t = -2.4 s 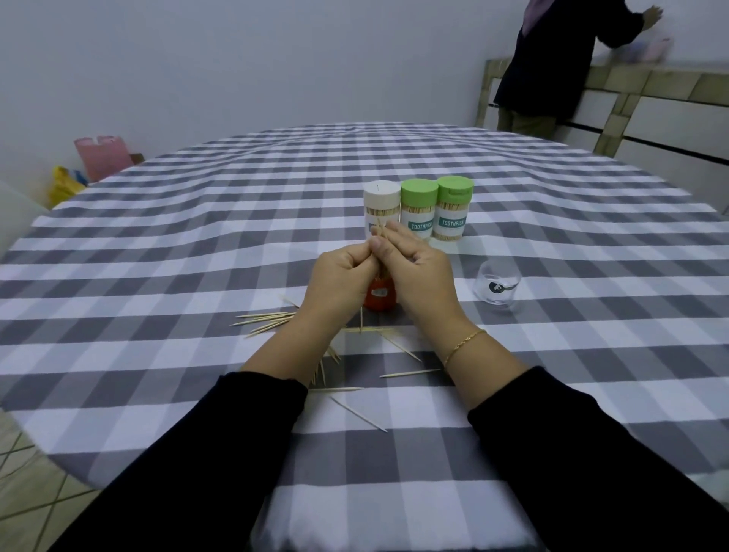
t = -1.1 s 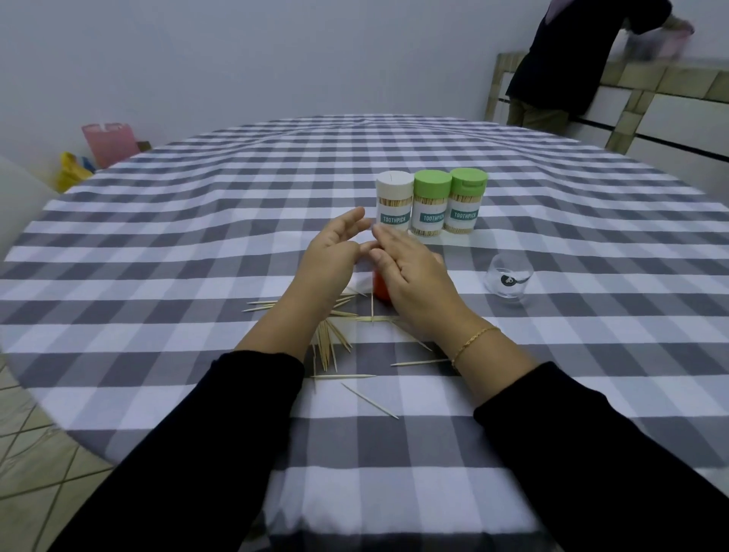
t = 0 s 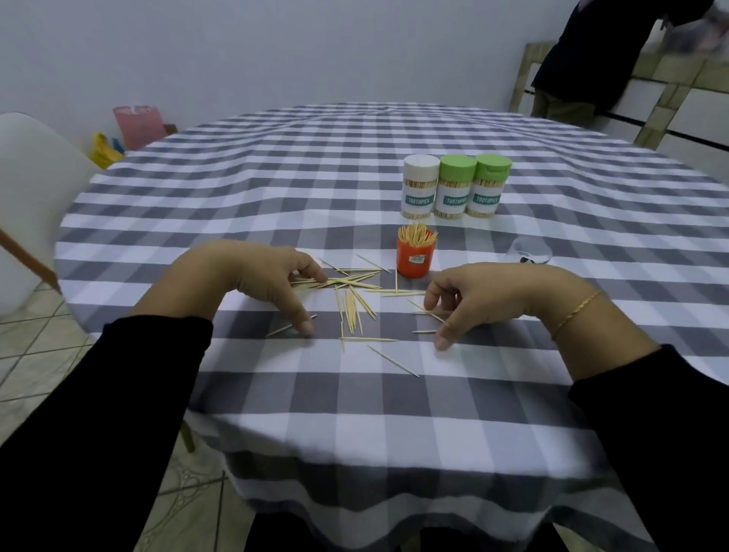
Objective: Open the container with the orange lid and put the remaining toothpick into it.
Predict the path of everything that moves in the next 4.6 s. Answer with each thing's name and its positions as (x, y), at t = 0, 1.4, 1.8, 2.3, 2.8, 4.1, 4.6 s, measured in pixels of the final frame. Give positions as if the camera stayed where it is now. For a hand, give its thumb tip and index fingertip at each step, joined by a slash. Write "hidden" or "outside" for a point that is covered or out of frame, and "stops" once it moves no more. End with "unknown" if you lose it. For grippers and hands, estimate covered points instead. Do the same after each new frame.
bunch of wooden toothpicks: (354, 298) (359, 298) (360, 299) (369, 295) (370, 291) (335, 283) (345, 281)
left hand: (315, 341)/(327, 288) (342, 275)/(351, 275) (338, 320)/(381, 284) (367, 305)/(369, 294) (356, 296)/(366, 257) (350, 289)/(344, 230) (347, 294)/(347, 233)
right hand: (427, 343)/(422, 313) (377, 307)/(388, 309) (383, 321)/(392, 293) (378, 295)/(381, 293) (386, 296)/(377, 289) (349, 283)/(342, 256) (363, 273)/(367, 270)

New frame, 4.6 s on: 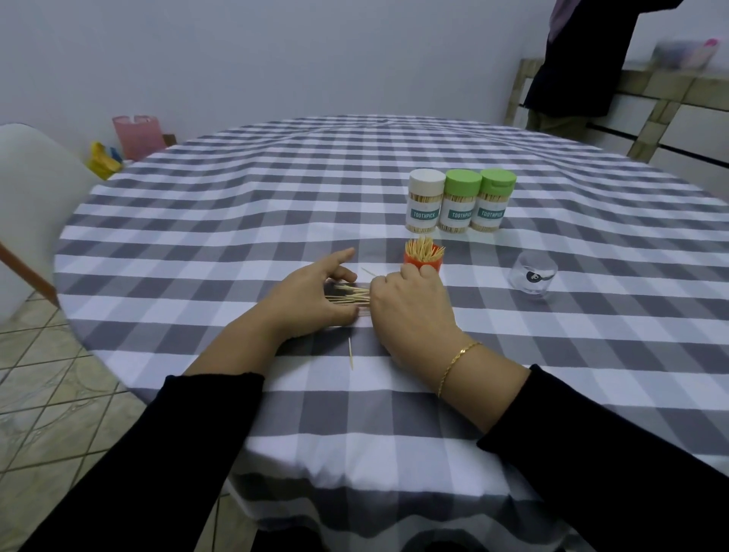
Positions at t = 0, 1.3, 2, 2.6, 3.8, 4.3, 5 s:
bunch of wooden toothpicks: (353, 296) (453, 211) (422, 223) hidden hidden hidden hidden
bunch of wooden toothpicks: hidden (356, 304) (356, 304) (356, 304) (382, 302) (376, 306) (369, 307)
left hand: (354, 308)/(354, 247) (436, 269)/(386, 210) (433, 269)/(426, 240) (420, 259)/(397, 214) (362, 279)/(379, 273) (372, 310)/(382, 297) (360, 354)/(380, 302)
right hand: (371, 288)/(374, 285) (441, 217)/(430, 215) (413, 226)/(419, 203) (445, 229)/(435, 214) (441, 312)/(457, 311) (390, 289)/(408, 299) (391, 303)/(389, 301)

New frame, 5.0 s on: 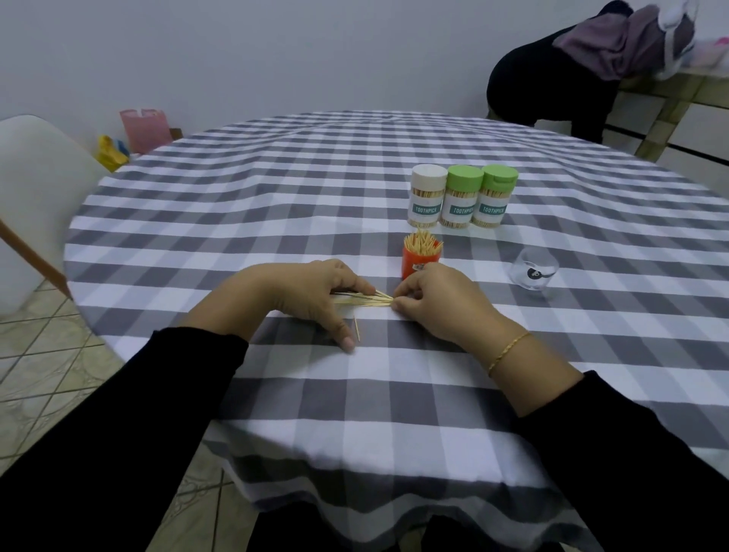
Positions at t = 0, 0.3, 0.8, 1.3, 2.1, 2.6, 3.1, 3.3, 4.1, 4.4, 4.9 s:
bunch of wooden toothpicks: (369, 299) (373, 300) (353, 298) (355, 298) (353, 294) (347, 298) (359, 296) (390, 248) (427, 235) hidden hidden
left hand: (359, 344)/(380, 294) (367, 299)/(368, 285) (334, 294)/(347, 291) (325, 292)/(340, 276) (356, 299)/(360, 287) (346, 298)/(345, 298) (361, 289)/(355, 292) (372, 260)/(367, 256) (433, 259)/(411, 217) (431, 260)/(410, 218) (423, 261)/(391, 210)
right hand: (391, 295)/(389, 294) (385, 291)/(381, 288) (363, 297)/(361, 290) (372, 302)/(373, 286) (343, 308)/(349, 282) (344, 297)/(343, 287) (364, 290)/(361, 281) (395, 253)/(391, 262) (433, 226)/(423, 220) (436, 215)/(444, 194) (411, 228)/(411, 201)

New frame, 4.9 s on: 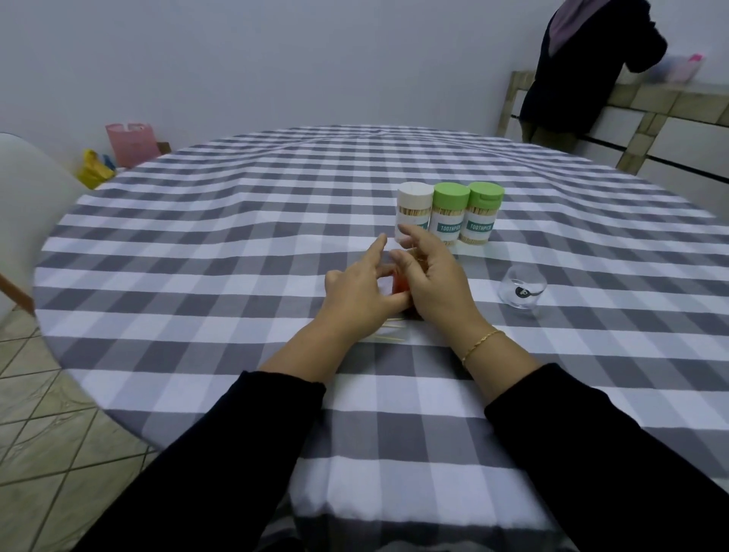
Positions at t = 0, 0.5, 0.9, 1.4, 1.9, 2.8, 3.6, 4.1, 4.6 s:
orange toothpick container: (402, 282) (417, 294) (406, 298) (418, 291) (419, 293) (427, 292) stops
small bunch of wooden toothpicks: (391, 324) (391, 324) (382, 322) (382, 319) (381, 307) (371, 298) (392, 225) (404, 260) hidden
left hand: (410, 282)/(377, 230) (420, 285)/(389, 237) (382, 338)/(376, 315) (361, 315)/(355, 311) (362, 302)/(355, 299) (342, 300)/(339, 296) (403, 230)/(410, 229) (405, 244)/(397, 247) (338, 287)/(329, 293)
right hand: (398, 248)/(396, 221) (412, 229)/(414, 222) (384, 270)/(384, 232) (387, 304)/(439, 214) (397, 302)/(437, 231) (399, 299)/(432, 233) (400, 299)/(421, 243) stops

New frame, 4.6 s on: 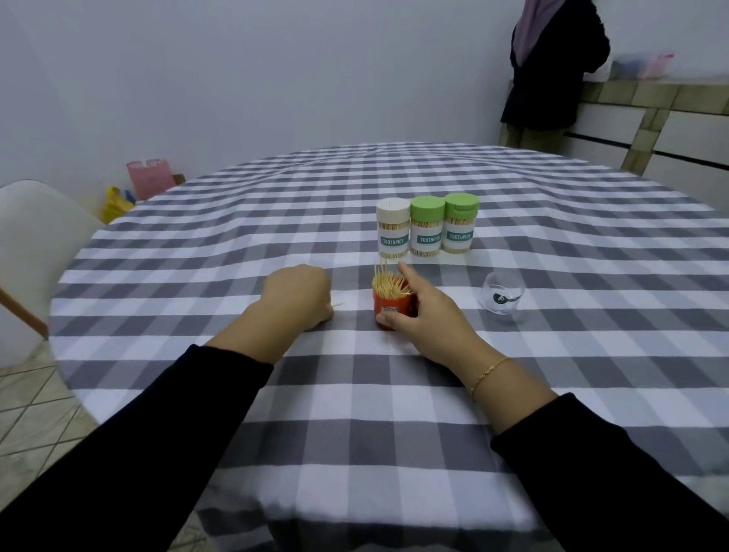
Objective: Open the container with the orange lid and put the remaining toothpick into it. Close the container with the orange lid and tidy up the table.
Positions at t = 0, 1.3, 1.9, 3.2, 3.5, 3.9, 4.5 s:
clear plastic lid: (501, 294) (501, 294) (501, 294) (456, 283) (449, 278) (430, 284) (422, 284)
left hand: (324, 301)/(315, 308) (381, 262)/(381, 267) (427, 284)/(397, 230) (436, 290)/(385, 224) (413, 305)/(383, 267) (405, 296)/(392, 262) (420, 306)/(395, 253)
right hand: (378, 311)/(399, 255) (377, 312)/(398, 254) (383, 325)/(421, 244) (442, 275)/(461, 244) (439, 254)/(468, 260) (434, 257)/(438, 265) (428, 259)/(410, 261)

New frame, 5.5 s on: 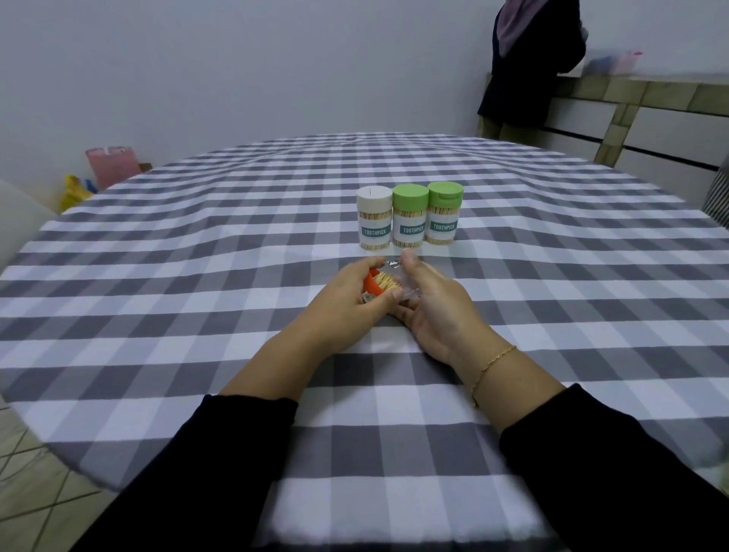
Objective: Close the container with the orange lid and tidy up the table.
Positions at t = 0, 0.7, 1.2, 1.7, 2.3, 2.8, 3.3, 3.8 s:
orange toothpick container: (379, 283) (373, 285) (380, 298) (378, 300) (372, 290) (336, 231) stops
clear plastic lid: (395, 279) (385, 272) (383, 272) (375, 271) (369, 267) (330, 205) (337, 203) (337, 202)
left hand: (403, 288)/(388, 253) (401, 294)/(369, 239) (392, 304)/(352, 241) (396, 314)/(393, 264) (392, 300)/(370, 249) (354, 227)/(322, 193) (355, 243)/(313, 202) (359, 238)/(325, 214)
right hand: (401, 249)/(384, 256) (385, 272)/(393, 249) (366, 277)/(372, 237) (357, 282)/(356, 250) (383, 259)/(377, 231) (421, 236)/(453, 213) (428, 231)/(476, 196) (429, 236)/(464, 204)

